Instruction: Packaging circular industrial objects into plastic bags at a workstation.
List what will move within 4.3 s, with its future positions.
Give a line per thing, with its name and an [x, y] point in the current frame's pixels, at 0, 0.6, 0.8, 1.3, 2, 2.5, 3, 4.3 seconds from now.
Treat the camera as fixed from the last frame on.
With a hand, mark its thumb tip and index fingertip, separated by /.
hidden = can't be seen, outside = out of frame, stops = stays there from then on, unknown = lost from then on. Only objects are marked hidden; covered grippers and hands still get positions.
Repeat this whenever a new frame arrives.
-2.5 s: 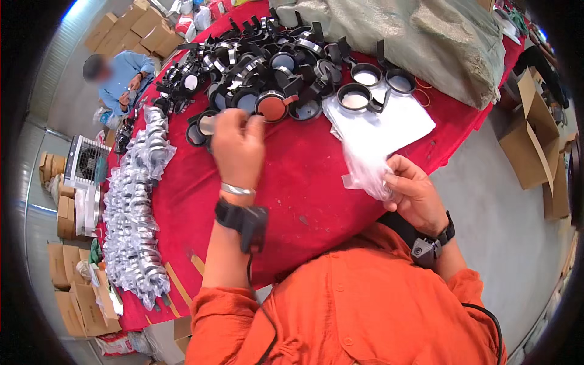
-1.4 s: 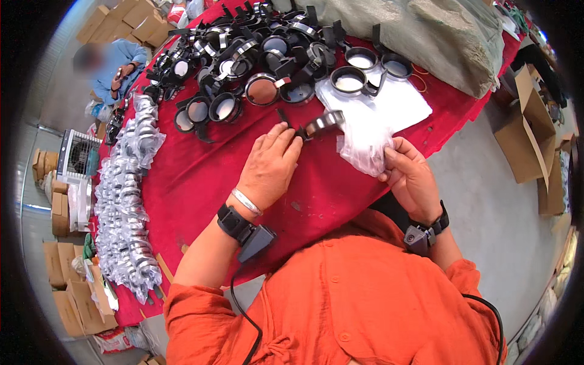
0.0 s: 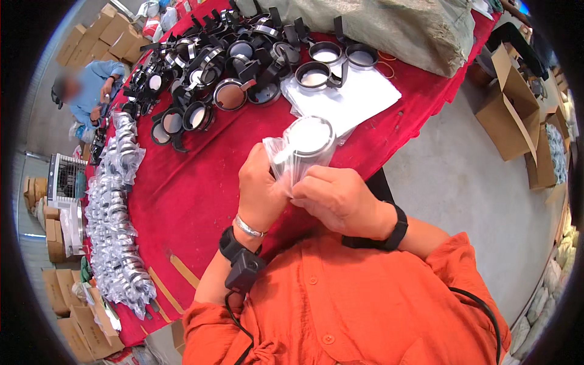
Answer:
round black and steel lid with handle: [310, 137] [323, 153] [310, 152] [170, 168] [130, 175] hidden hidden hidden
clear plastic bag: [299, 155] [296, 174] [291, 169] [176, 169] [132, 175] hidden hidden hidden
left hand: [291, 164]/[286, 149] [255, 164]/[269, 162] [241, 166]/[247, 157] [166, 175]/[168, 176] [130, 185]/[119, 180] [171, 172]/[173, 161] [310, 156]/[318, 142] [244, 158]/[255, 145]
right hand: [304, 204]/[306, 201] [327, 160]/[319, 140] [324, 156]/[319, 142] [303, 167]/[293, 145] [279, 182]/[246, 162] [366, 181]/[361, 179] [331, 114]/[336, 108] [333, 110]/[328, 95]

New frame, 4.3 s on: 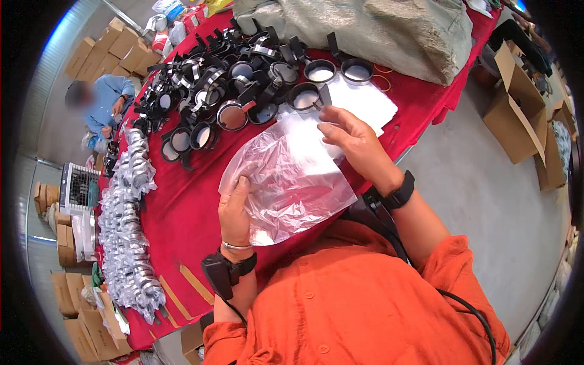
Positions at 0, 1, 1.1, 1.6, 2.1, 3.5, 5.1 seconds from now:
round black and steel lid with handle: [181, 140] [181, 140] [181, 140] [181, 140] [181, 140] [284, 173] [189, 191]
clear plastic bag: [286, 182] [290, 172] [291, 172] [301, 188] [304, 181] [277, 164] [193, 192]
left hand: [241, 178]/[251, 166] [294, 179]/[289, 164] [298, 181]/[292, 161] [293, 172]/[293, 180] [220, 164]/[214, 173] [274, 185]/[268, 171] [181, 198]/[182, 192]
right hand: [322, 129]/[319, 113] [317, 155]/[307, 155] [306, 170]/[298, 171] [312, 180]/[308, 177] [325, 174]/[328, 180] [312, 165]/[310, 170] [288, 192]/[280, 177]

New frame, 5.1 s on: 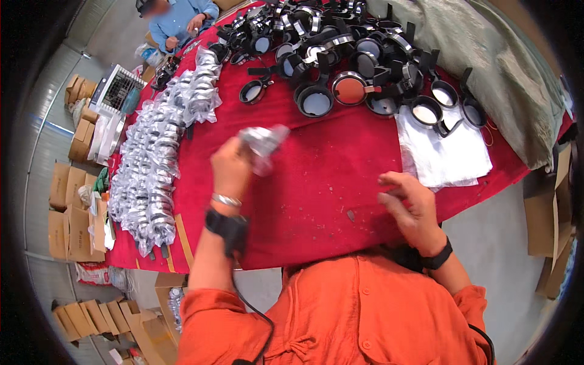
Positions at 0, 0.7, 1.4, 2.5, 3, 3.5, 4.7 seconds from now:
round black and steel lid with handle: [259, 142] [184, 119] hidden hidden hidden hidden hidden
round black and steel lid with handle: [315, 101] [315, 101] [315, 101] [315, 101] [320, 104] [337, 160] [423, 228]
clear plastic bag: [264, 146] [185, 121] hidden hidden hidden hidden hidden
clear plastic bag: hidden [414, 161] [417, 153] [416, 205] [430, 208] [413, 198] [430, 197]
left hand: [248, 146]/[250, 140] [175, 133]/[166, 120] [388, 153]/[393, 146] [425, 204]/[418, 197] [335, 133]/[329, 132] [324, 156]/[330, 142] [395, 207]/[403, 192]
right hand: [383, 198]/[385, 180] [432, 171]/[434, 158] [430, 166]/[431, 163] [434, 188]/[427, 196] [463, 189]/[451, 195] [443, 185]/[437, 192] [457, 182]/[444, 181]

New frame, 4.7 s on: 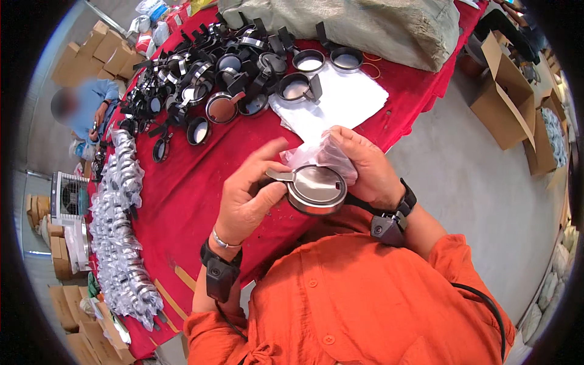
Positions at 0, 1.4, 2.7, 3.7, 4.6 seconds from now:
round black and steel lid with handle: [317, 188] [306, 147] hidden hidden hidden
clear plastic bag: [319, 157] [279, 155] hidden hidden hidden
clear plastic bag: hidden hidden hidden [299, 160] [296, 184]
left hand: [279, 184]/[286, 167] [224, 172]/[225, 168] [126, 209]/[118, 208] [271, 141]/[279, 135] [246, 159]/[249, 159]
right hand: [338, 128]/[324, 136] [314, 154]/[309, 140] [319, 137]/[315, 120] [303, 167]/[300, 159] [331, 138]/[327, 118]

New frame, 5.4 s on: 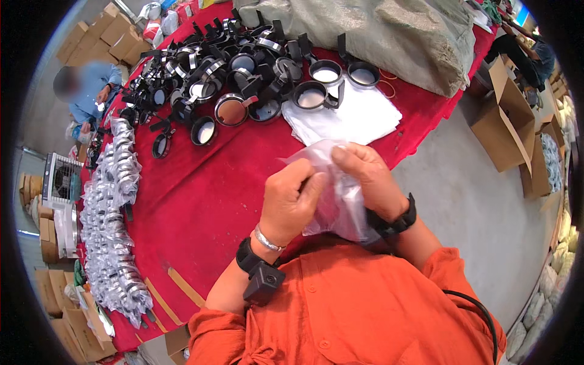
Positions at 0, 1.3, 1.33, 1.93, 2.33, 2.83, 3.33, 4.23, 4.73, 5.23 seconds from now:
round black and steel lid with handle: [161, 146] [161, 146] [161, 146] [205, 179] [209, 169] [269, 143] [322, 173] [291, 140] [318, 175] [253, 209]
clear plastic bag: [333, 190] [303, 180] [297, 180] [261, 149] [294, 164] [318, 165] [352, 184] [285, 162] [288, 185] [249, 218]
left hand: [323, 179]/[315, 179] [205, 140]/[200, 143] [194, 142]/[188, 143] [206, 175]/[209, 173] [192, 175]/[198, 153] [249, 182]/[266, 168] [288, 185]/[310, 169] [280, 168]/[282, 161] [244, 186]/[259, 177] [237, 214]/[238, 203]
right hand: [336, 150]/[326, 163] [351, 178]/[353, 177] [350, 180]/[352, 177] [334, 157]/[330, 143] [348, 158]/[342, 144] [352, 161]/[345, 149] [358, 161]/[350, 152] [301, 261]/[299, 257] [340, 181]/[332, 162] [293, 207]/[281, 190]

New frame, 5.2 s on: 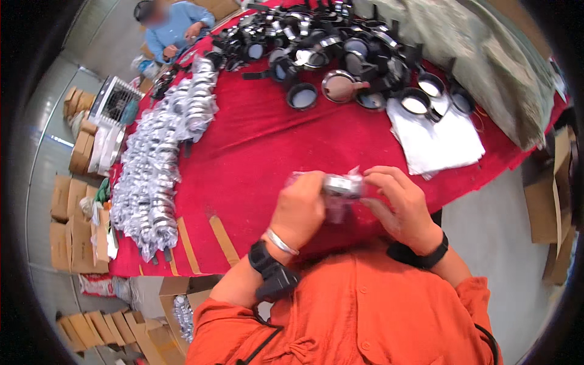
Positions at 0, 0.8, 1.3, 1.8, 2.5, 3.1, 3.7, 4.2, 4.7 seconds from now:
round black and steel lid with handle: [340, 186] [195, 132] stops
round black and steel lid with handle: [302, 97] [302, 97] [345, 140] [349, 147] [349, 147] [349, 147] [345, 148] [345, 145] [324, 154]
clear plastic bag: [332, 193] [193, 137] stops
clear plastic bag: hidden hidden hidden [427, 146] [413, 171] [429, 184] [418, 192] [424, 181] hidden
left hand: [315, 186]/[321, 176] [236, 126]/[229, 110] [344, 157]/[344, 153] [389, 164]/[387, 154] [374, 141]/[376, 129] [399, 172]/[393, 176] [330, 167]/[330, 162] [329, 175]/[340, 144] [321, 174]/[308, 134]
right hand: [376, 198]/[374, 178] [402, 185]/[399, 177] [430, 162]/[436, 145] [437, 151]/[434, 149] [443, 176]/[439, 176] [468, 172]/[459, 172] [454, 172]/[448, 175] [457, 167]/[450, 172] unknown

